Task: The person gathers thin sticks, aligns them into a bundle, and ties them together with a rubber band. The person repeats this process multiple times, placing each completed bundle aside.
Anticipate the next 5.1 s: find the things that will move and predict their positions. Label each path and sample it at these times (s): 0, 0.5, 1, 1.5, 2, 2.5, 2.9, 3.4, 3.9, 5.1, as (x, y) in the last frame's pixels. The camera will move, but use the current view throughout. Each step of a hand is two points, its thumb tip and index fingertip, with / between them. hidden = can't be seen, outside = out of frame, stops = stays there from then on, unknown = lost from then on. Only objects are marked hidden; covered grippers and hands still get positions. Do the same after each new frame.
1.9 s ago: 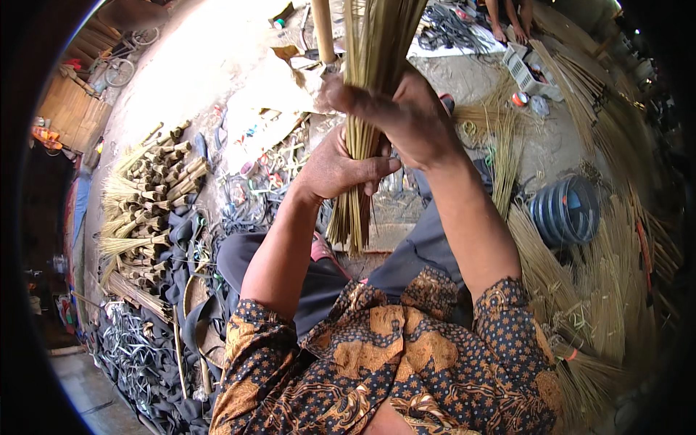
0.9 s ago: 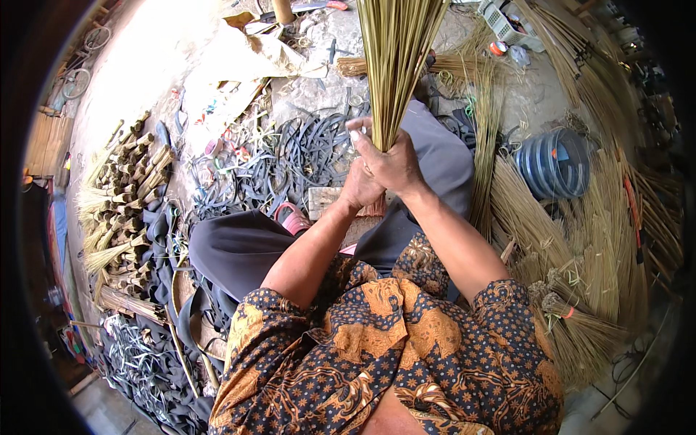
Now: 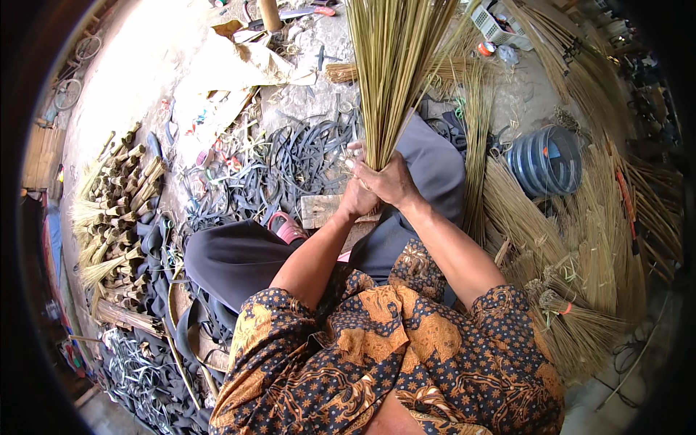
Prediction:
bundle of thin sticks: (387, 98) (410, 94) (423, 93) (428, 82) (427, 91) (397, 97) (380, 103) (424, 90) (396, 94) (264, 41)
left hand: (383, 183)/(384, 169) (387, 180)/(388, 173) (391, 194)/(385, 185) (411, 186)/(406, 179) (406, 186)/(397, 174) (387, 181)/(387, 164) (384, 185)/(382, 169) (409, 185)/(401, 178) (403, 174)/(393, 171) (338, 106)/(335, 115)
right hand: (353, 164)/(351, 150) (358, 149)/(355, 143) (376, 132)/(373, 129) (393, 101)/(386, 98) (400, 80)/(390, 77) (357, 148)/(352, 139) (356, 159)/(354, 148) (387, 104)/(379, 103) (370, 86)/(366, 83) (401, 112)/(373, 105)

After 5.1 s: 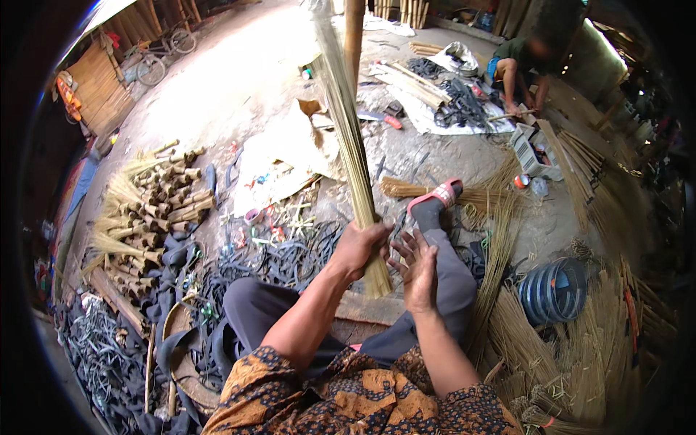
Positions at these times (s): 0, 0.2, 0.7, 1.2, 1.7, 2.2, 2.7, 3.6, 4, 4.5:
bundle of thin sticks: (350, 152) (426, 173) (442, 189) (327, 166) (335, 171) (356, 156) (407, 171) (406, 165) (438, 229) (430, 198)
black rubber strip: hidden hidden hidden hidden hidden (391, 232) (357, 208) (369, 236) (372, 274) (361, 236)
left hand: (391, 225)/(386, 231) (402, 277)/(397, 271) (389, 261)/(383, 250) (320, 212)/(310, 208) (313, 218)/(305, 214) (318, 215)/(310, 207) (344, 219)/(335, 213) (357, 239)/(347, 232) (376, 306)/(377, 300) (363, 250)/(358, 245)
right hand: (436, 241)/(415, 228) (428, 223)/(410, 203) (421, 194)/(403, 193) (371, 259)/(374, 262) (360, 256)/(365, 254) (391, 224)/(387, 228) (362, 216)/(358, 206) (385, 257)/(385, 260) (373, 257)/(372, 251) (354, 227)/(361, 234)

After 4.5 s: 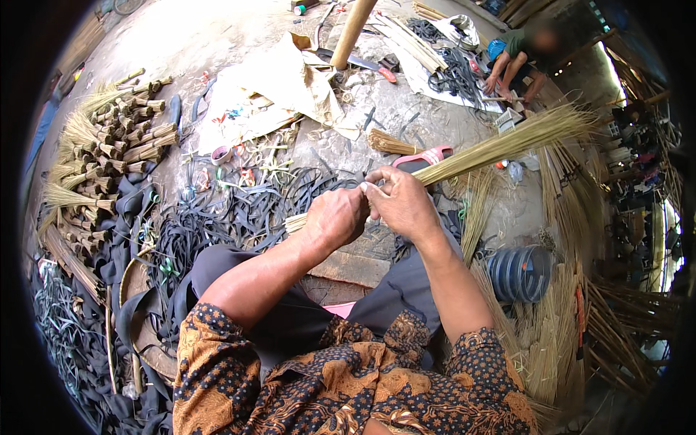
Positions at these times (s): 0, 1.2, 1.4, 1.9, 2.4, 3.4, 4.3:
bundle of thin sticks: (451, 166) (459, 145) (442, 158) (455, 145) (449, 133) (478, 169) (434, 89)
black rubber strip: (368, 192) (387, 200) (380, 213) (381, 188) (382, 199) (386, 206) (379, 167)
left hand: (365, 209)/(359, 202) (386, 227)/(386, 212) (387, 248)/(389, 237) (377, 208)/(361, 186) (373, 192)/(353, 187) (385, 218)/(368, 211) (383, 170)/(379, 170)
right hand: (368, 183)/(370, 191) (397, 213)/(387, 199) (393, 222)/(380, 206) (391, 205)/(382, 203) (406, 228)/(407, 248) (397, 196)/(403, 185) (393, 183)/(404, 181)

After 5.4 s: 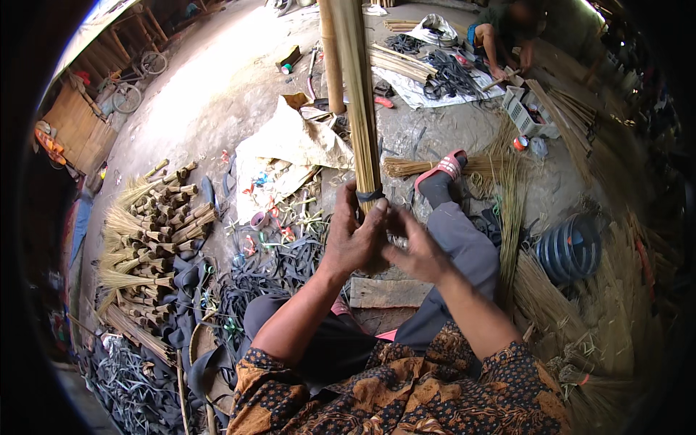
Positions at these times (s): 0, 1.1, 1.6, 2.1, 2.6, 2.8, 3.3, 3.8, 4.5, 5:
bundle of thin sticks: (361, 130) (329, 171) (331, 182) (297, 169) (332, 180) (259, 194) (79, 261) hidden hidden hidden
left hand: (383, 201)/(373, 185) (407, 243)/(400, 252) (403, 260)/(393, 262) (385, 223)/(380, 237) (389, 234)/(383, 238) (308, 229)/(309, 233) (90, 224)/(94, 218) (279, 192)/(279, 193) (297, 169)/(296, 173) (349, 159)/(345, 162)
right hand: (376, 245)/(379, 212) (477, 255)/(474, 249) (435, 279)/(447, 258) (385, 283)/(398, 253) (392, 295)/(386, 279) (415, 265)/(407, 246) (456, 265)/(451, 260) (525, 284)/(522, 281) (555, 335)/(552, 334) outside

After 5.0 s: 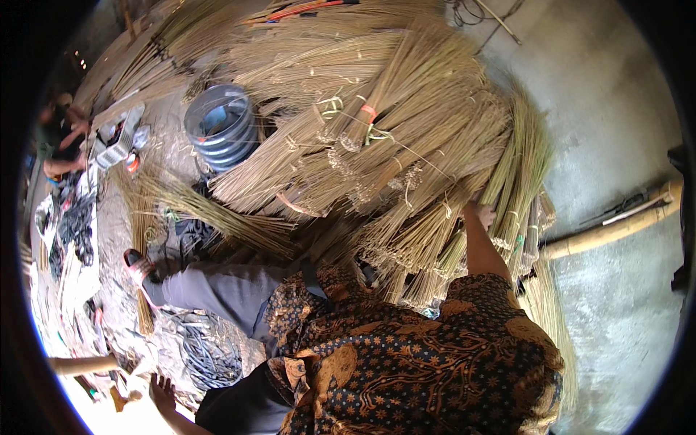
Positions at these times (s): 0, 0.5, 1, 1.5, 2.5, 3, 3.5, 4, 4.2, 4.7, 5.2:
bundle of thin sticks: (498, 179) (498, 179) (482, 184) (259, 129) (122, 373) (81, 320) (113, 315) (115, 402) (127, 399) (155, 390) (181, 371)
pale straw tie: hidden hidden (445, 206) (335, 193) (181, 344) (122, 315) (145, 295) (162, 282) hidden hidden hidden
left hand: (148, 374)/(152, 372) (156, 387)/(162, 388) (157, 385)/(164, 386) (143, 357)/(143, 346) (119, 334)/(134, 333) (182, 334)/(140, 318) (181, 401)/(168, 400) (177, 421)/(180, 427) (171, 384)/(180, 389) (192, 355)/(201, 357) (223, 339)/(222, 339)
right hand: (470, 199)/(482, 207) (459, 226)/(474, 230) (465, 185)/(465, 192) (315, 176)/(301, 168) (191, 358)/(178, 339) (120, 335)/(113, 323) (132, 139)/(129, 148) (167, 283)/(159, 261) (165, 354)/(164, 345) (190, 360)/(195, 349) (207, 346)/(212, 339)

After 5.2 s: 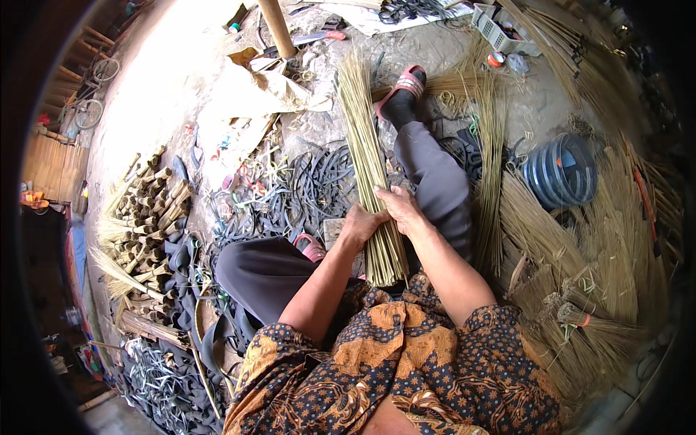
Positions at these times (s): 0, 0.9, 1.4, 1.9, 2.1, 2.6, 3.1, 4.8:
bundle of thin sticks: (370, 174) (378, 173) (367, 172) (307, 147) (272, 148) (393, 128) (403, 120) (253, 121)
small bunch of thin sticks: hidden hidden (404, 170) (517, 173) (508, 205) (503, 176) stops
left hand: (390, 209)/(385, 204) (384, 208)/(384, 204) (381, 205)/(386, 204) (329, 172)/(327, 180) (291, 157)/(296, 164) (393, 206)/(390, 196) (400, 192)/(397, 179) (303, 122)/(305, 141)
right hand: (374, 187)/(376, 188) (381, 188)/(378, 186) (394, 182)/(390, 189) (503, 188)/(505, 192) (498, 218)/(506, 222) (444, 126)/(437, 94) (365, 128)/(359, 120) (375, 212)/(375, 212)

